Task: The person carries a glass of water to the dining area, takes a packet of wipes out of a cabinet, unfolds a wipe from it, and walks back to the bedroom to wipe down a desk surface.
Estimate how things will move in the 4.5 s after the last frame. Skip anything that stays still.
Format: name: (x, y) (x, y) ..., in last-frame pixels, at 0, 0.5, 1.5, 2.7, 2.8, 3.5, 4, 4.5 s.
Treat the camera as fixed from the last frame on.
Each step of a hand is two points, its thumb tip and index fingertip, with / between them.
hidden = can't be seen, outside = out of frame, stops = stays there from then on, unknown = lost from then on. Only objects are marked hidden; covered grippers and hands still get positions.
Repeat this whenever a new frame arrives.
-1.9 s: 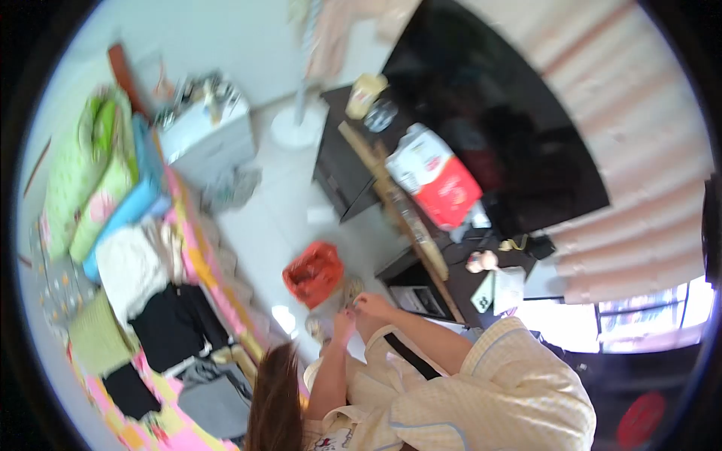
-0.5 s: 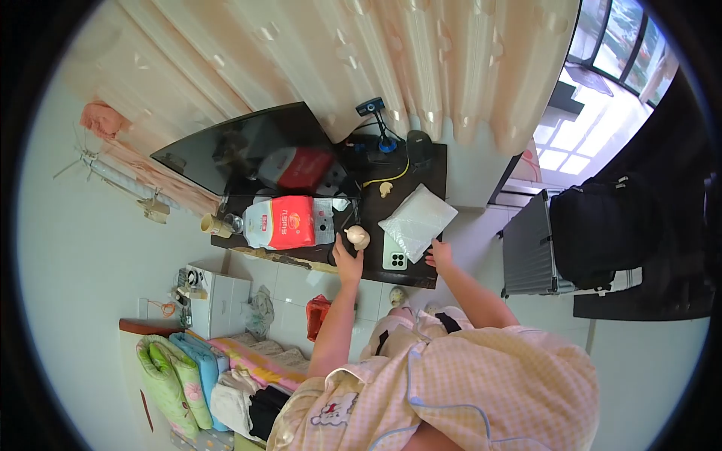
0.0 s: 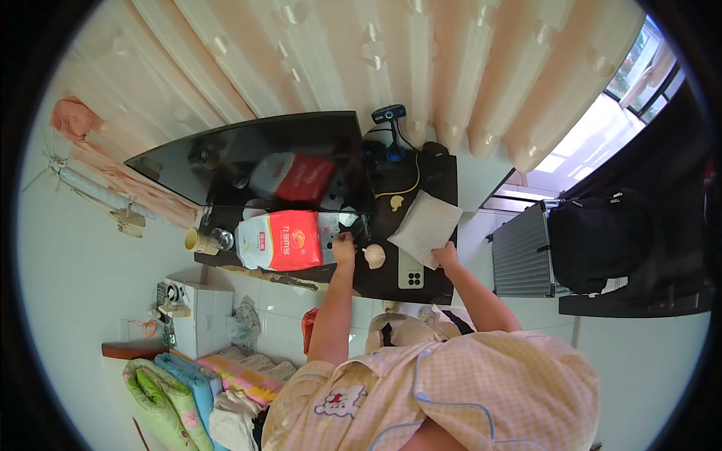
small clear wrapper: (347, 218) (348, 219) hidden (363, 253) (366, 276) (319, 361) (303, 346) hidden
left hand: (349, 230)/(348, 233) (350, 215)/(353, 222) (337, 214)/(345, 214) (366, 254)/(362, 249) (362, 277)/(361, 274) (318, 363)/(318, 362) (307, 350)/(308, 346) (312, 346)/(314, 347)
right hand: (433, 251)/(440, 245) (437, 256)/(442, 253) (418, 213)/(417, 204) (376, 254)/(373, 252) (373, 272)/(369, 270) (354, 343)/(352, 342) (344, 347)/(344, 346) (347, 340)/(346, 336)

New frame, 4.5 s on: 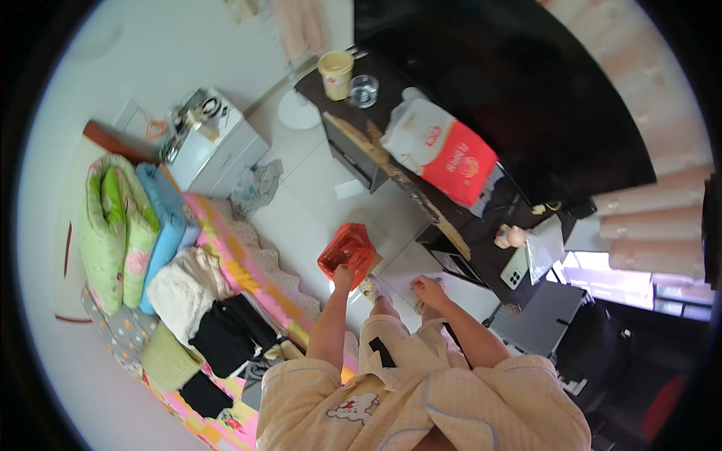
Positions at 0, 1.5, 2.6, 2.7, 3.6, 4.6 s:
white plastic mailer package: (545, 248) (583, 235) (588, 200) (586, 189) (570, 178) (577, 191)
round pink figurine: (511, 237) (526, 227) (546, 236) (546, 236) (552, 222) (565, 222)
left hand: (352, 266)/(349, 267) (530, 237)/(531, 215) (572, 204)/(567, 183) (568, 201)/(563, 183) (542, 226)/(543, 209) (535, 226)/(538, 212)
right hand: (414, 288)/(412, 283) (584, 244)/(587, 237) (574, 212)/(573, 207) (573, 202)/(572, 197) (556, 191)/(558, 191) (554, 228)/(563, 223)

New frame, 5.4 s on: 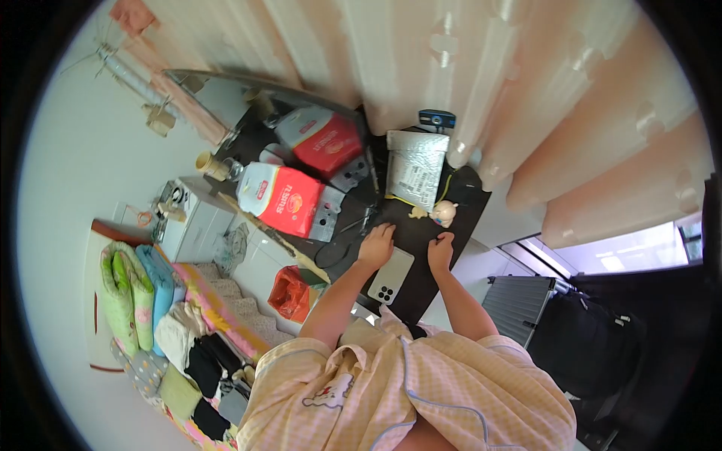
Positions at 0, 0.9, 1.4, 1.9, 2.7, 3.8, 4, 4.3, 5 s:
red and white tissue pack: (289, 201) (295, 198) (278, 220) (382, 258) (435, 219) stops
long-handled pink brush: hidden (299, 180) (299, 180) (299, 180) (299, 180) (299, 180) (294, 180) (290, 182) (319, 236)
white paper cards: hidden hidden hidden (320, 191) (320, 191) (319, 187) (304, 186) (294, 186) (337, 232)
left hand: (390, 240)/(392, 226) (270, 205)/(268, 208) (256, 238)/(251, 236) (340, 282)/(336, 271) (338, 242)/(337, 235) (321, 187)/(313, 184) (302, 186)/(300, 187) (294, 193)/(293, 196) (329, 237)/(332, 232)
right hand: (434, 239)/(442, 236) (359, 259)/(359, 252) (299, 232)/(313, 197) (417, 252)/(424, 235) (458, 227)/(487, 217) (327, 220)/(332, 207) (325, 221)/(335, 208) (315, 224)/(328, 217) (342, 249)/(349, 247)

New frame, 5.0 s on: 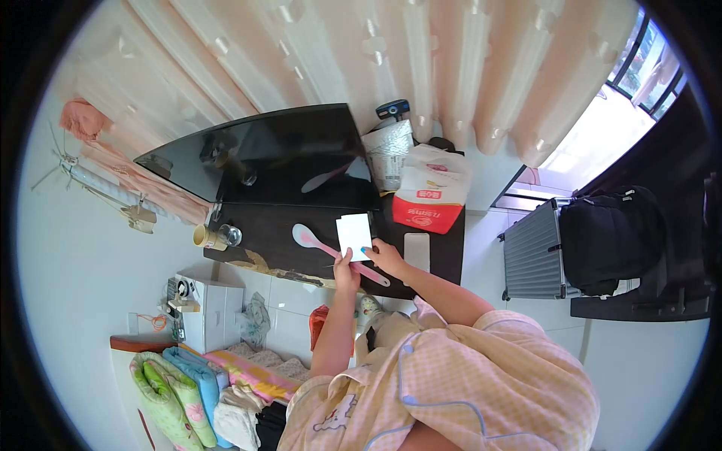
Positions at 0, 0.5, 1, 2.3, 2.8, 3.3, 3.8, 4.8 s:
long-handled pink brush: (337, 255) (351, 256) (336, 252) (271, 365) (252, 401) (229, 387) (193, 353) (187, 326)
white paper cards: (354, 237) (406, 193) (375, 164) hidden hidden hidden hidden hidden
left hand: (348, 248)/(348, 243) (353, 250)/(356, 247) (339, 246)/(341, 244) (275, 373)/(271, 366) (274, 408)/(277, 405) (236, 392)/(240, 389) (204, 357)/(208, 361) (194, 342)/(193, 342)
right hand: (364, 252)/(369, 250) (416, 209)/(420, 196) (384, 169)/(379, 160) (309, 393)/(307, 388) (282, 411)/(283, 409) (244, 402)/(241, 397) (207, 367)/(207, 364) (209, 344)/(212, 344)

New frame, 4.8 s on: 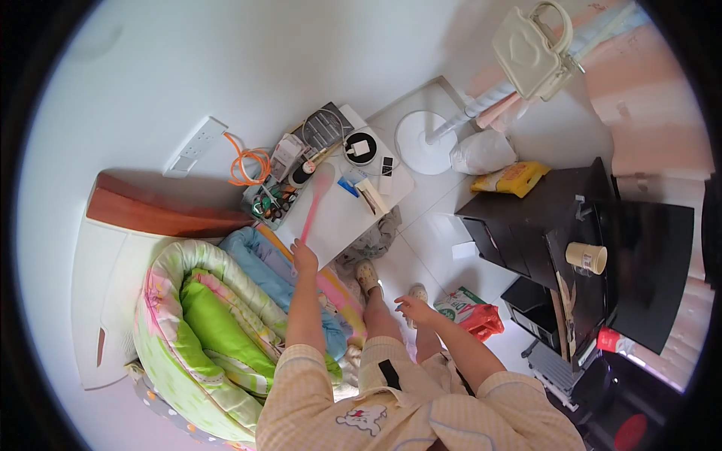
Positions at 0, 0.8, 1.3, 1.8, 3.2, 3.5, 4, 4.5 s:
yellow paper cup: (585, 257) (585, 257) (585, 257) (591, 256) (321, 256) (314, 249) (317, 244) (314, 242)
clear drinking glass: (587, 269) (587, 269) (587, 269) (587, 263) (367, 258) (343, 236) (330, 219) (333, 218)
left hand: (308, 248)/(301, 243) (458, 268)/(454, 259) (582, 281)/(600, 253) (594, 274)/(608, 247) (333, 261)/(309, 241) (325, 258)/(300, 238) (330, 253)/(301, 233) (350, 250)/(324, 234)
right hand: (400, 307)/(394, 301) (506, 291)/(510, 281) (573, 284)/(591, 284) (580, 270)/(596, 258) (373, 274)/(369, 245) (347, 250)/(343, 223) (333, 232)/(332, 210) (412, 262)/(406, 247)

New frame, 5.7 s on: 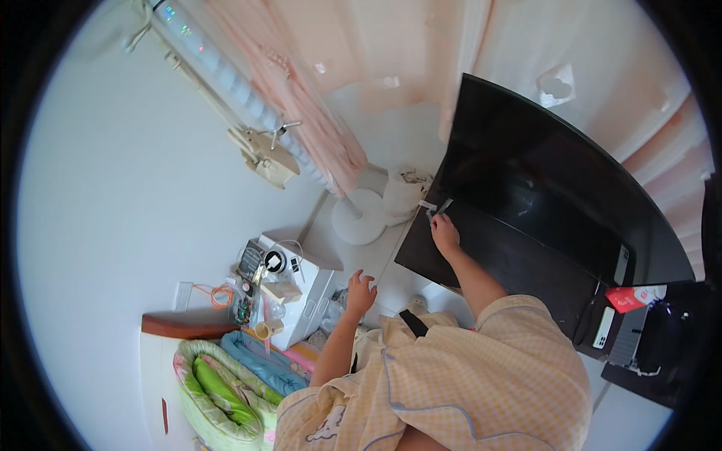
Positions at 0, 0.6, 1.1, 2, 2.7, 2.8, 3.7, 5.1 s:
clear drinking glass: (276, 310) (276, 310) (276, 310) (276, 310) (280, 311) (280, 311) (472, 431) (602, 401)
black hair ties: (432, 214) (354, 289) (296, 310) (264, 294) (264, 294) (264, 294) hidden hidden
left hand: (373, 289)/(370, 277) (336, 304)/(331, 293) (268, 324)/(268, 319) (270, 320)/(269, 314) (278, 315)/(274, 304) (281, 318)/(275, 305) (466, 442)/(480, 424) (598, 412)/(607, 396)
right hand: (430, 225)/(432, 219) (334, 304)/(331, 300) (271, 325)/(266, 320) (325, 335)/(326, 331) (360, 370)/(362, 366) (363, 370)/(364, 366) (458, 437)/(484, 432) (589, 416)/(602, 407)

